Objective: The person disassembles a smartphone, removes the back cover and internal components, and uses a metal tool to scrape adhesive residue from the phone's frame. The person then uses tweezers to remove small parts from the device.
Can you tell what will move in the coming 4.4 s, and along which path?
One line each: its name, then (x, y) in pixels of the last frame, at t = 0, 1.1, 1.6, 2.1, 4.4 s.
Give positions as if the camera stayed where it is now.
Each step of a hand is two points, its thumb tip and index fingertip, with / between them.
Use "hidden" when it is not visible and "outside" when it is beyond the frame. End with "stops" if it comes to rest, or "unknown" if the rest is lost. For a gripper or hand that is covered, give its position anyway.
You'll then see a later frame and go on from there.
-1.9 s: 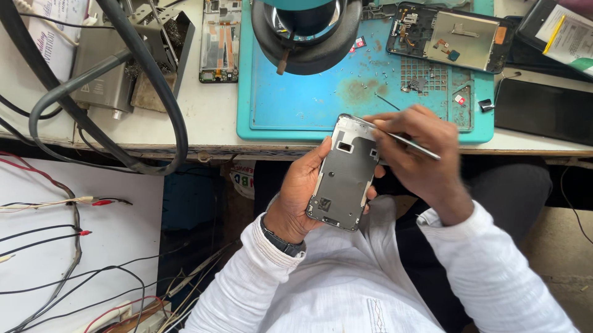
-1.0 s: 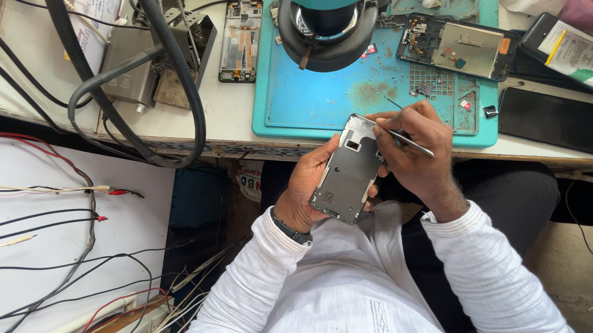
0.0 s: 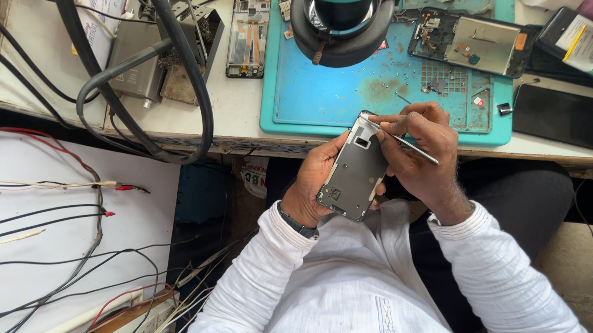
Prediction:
metal tweezers: (401, 141) (378, 192) (373, 207) (378, 212) hidden
left hand: (344, 130)/(378, 145) (343, 129)/(377, 137) (345, 131)/(375, 138) (348, 131)/(378, 138) (348, 132)/(395, 144)
right hand: (377, 143)/(386, 145) (363, 173)/(369, 171) (361, 188)/(363, 189) (352, 200)/(357, 201) (499, 61)/outside

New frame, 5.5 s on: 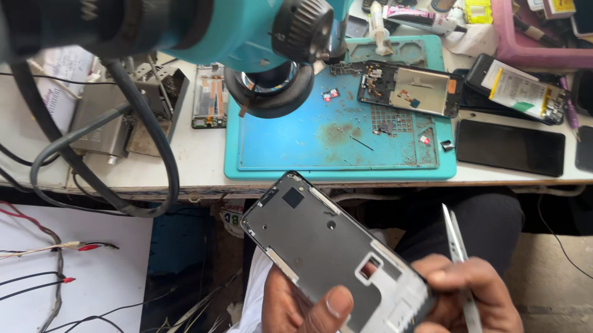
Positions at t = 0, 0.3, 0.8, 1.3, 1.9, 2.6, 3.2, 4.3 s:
grey smartphone frame: (335, 259) (340, 277) (381, 219) (340, 204) (330, 192) (328, 193) stops
metal tweezers: (461, 268) (486, 296) (464, 232) (429, 223) (384, 227) (380, 229) (357, 195) (348, 177)
left hand: (341, 287)/(318, 242) (344, 284)/(337, 242) (359, 253)/(364, 227) (329, 241)/(349, 201) (337, 197)/(301, 157) (334, 202)/(284, 156) (336, 202)/(289, 156) (334, 203)/(291, 155)
right hand: (428, 322)/(439, 279) outside/(449, 316) (455, 253)/(439, 209) (423, 240)/(403, 193) (375, 220)/(382, 217) (371, 218)/(376, 214) (351, 191)/(353, 186) (335, 172)/(338, 172)

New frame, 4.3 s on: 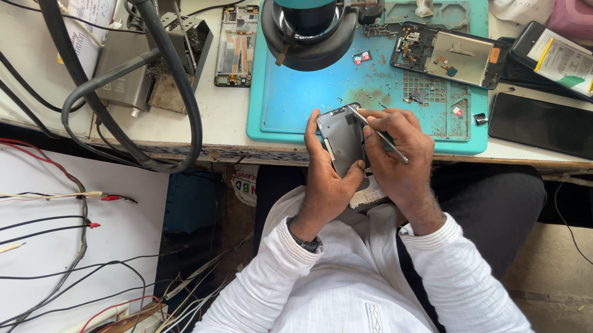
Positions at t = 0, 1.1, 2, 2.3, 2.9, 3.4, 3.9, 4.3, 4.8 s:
grey smartphone frame: (350, 155) (369, 182) (382, 188) stops
metal tweezers: (378, 134) (407, 158) (472, 153) (438, 165) (422, 162) (418, 162) (425, 162) (426, 162) (410, 158)
left hand: (358, 163)/(316, 110) (360, 166)/(340, 133) (373, 155)/(371, 134) (373, 157)/(369, 133) (374, 158)/(361, 135) stops
right hand: (364, 128)/(367, 127) (407, 179)/(403, 160) (454, 142)/(454, 129) (413, 149)/(418, 142) (397, 152)/(405, 151) (393, 153)/(401, 150) (405, 148)/(410, 153) (406, 149)/(412, 150) (387, 152)/(393, 149)

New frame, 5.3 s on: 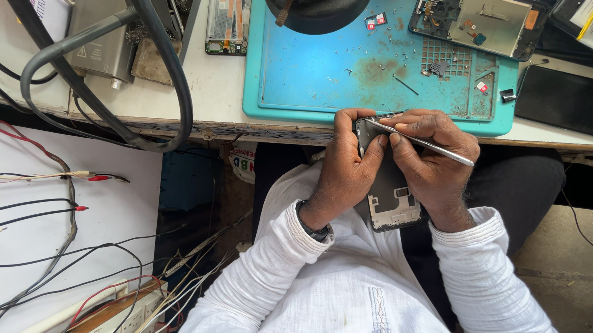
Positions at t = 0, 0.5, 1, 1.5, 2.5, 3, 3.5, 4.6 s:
grey smartphone frame: (388, 172) (388, 174) (389, 175) (391, 171) (395, 172) (395, 173) (393, 172) (390, 198)
metal tweezers: (420, 142) (412, 145) (413, 143) (443, 147) (445, 152) (452, 151) (447, 186) (507, 149)
left hand: (381, 137)/(370, 115) (384, 137)/(370, 115) (385, 139)/(370, 115) (386, 139)/(371, 114) (388, 137)/(373, 115) (390, 140)/(375, 116) (390, 137)/(374, 113) (377, 129)/(418, 151)
right hand: (395, 133)/(400, 128) (386, 139)/(392, 133) (384, 139)/(390, 132) (415, 130)/(424, 132) (422, 132)/(429, 133) (427, 131)/(432, 131) (431, 162)/(438, 168) (465, 138)/(465, 114)

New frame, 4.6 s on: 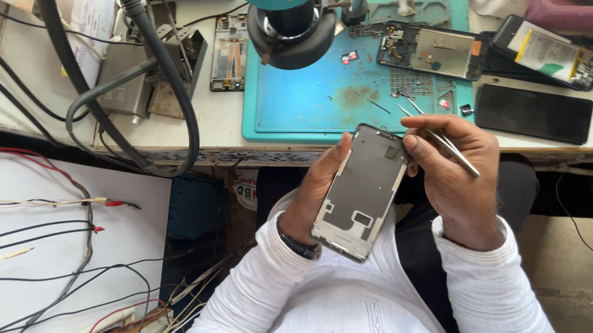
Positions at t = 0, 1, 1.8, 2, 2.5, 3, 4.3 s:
grey smartphone frame: (360, 192) (388, 241) (367, 189) (365, 193) (361, 194) (361, 192) (370, 192)
metal tweezers: (442, 140) (573, 133) (445, 162) (436, 159) (437, 163) (431, 192) (417, 208)
left hand: (341, 136)/(379, 151) (355, 218)/(411, 182) (334, 140)/(378, 128) (338, 142)/(386, 140) (336, 140)/(383, 134) (340, 138)/(392, 142) (348, 140)/(398, 147)
right hand: (409, 135)/(407, 116) outside/(552, 132) (415, 144)/(428, 143) (404, 143)/(417, 139) (408, 148)/(418, 148) (392, 165)/(397, 161) (387, 193)/(392, 186)

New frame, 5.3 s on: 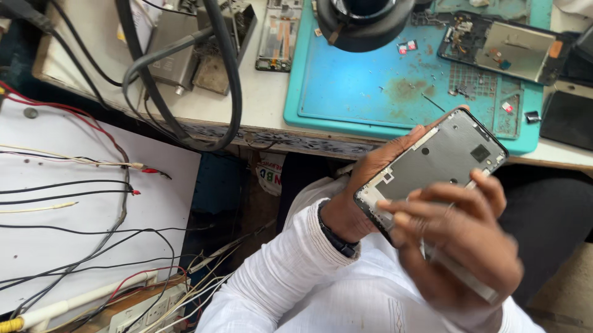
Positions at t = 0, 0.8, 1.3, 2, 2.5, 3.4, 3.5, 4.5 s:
grey smartphone frame: (431, 176) (428, 171) (429, 172) (442, 177) (435, 200) (430, 196) (429, 199) (445, 240)
metal tweezers: (445, 259) (488, 281) (499, 278) (456, 262) (528, 223) (574, 198) (509, 223) (557, 179)
left hand: (416, 129)/(451, 133) (413, 122)/(451, 116) (416, 129)/(451, 109) (427, 132)/(460, 122) (429, 136)/(471, 122) (426, 137)/(469, 123) (422, 140)/(464, 124) (448, 237)/(476, 201)
right hand: (406, 218)/(412, 215) (442, 272)/(442, 268) (451, 272)/(449, 271) (410, 238)/(418, 241) (478, 193)/(485, 196) (507, 172)/(513, 178) (511, 183)/(521, 182) (490, 179)/(479, 170)

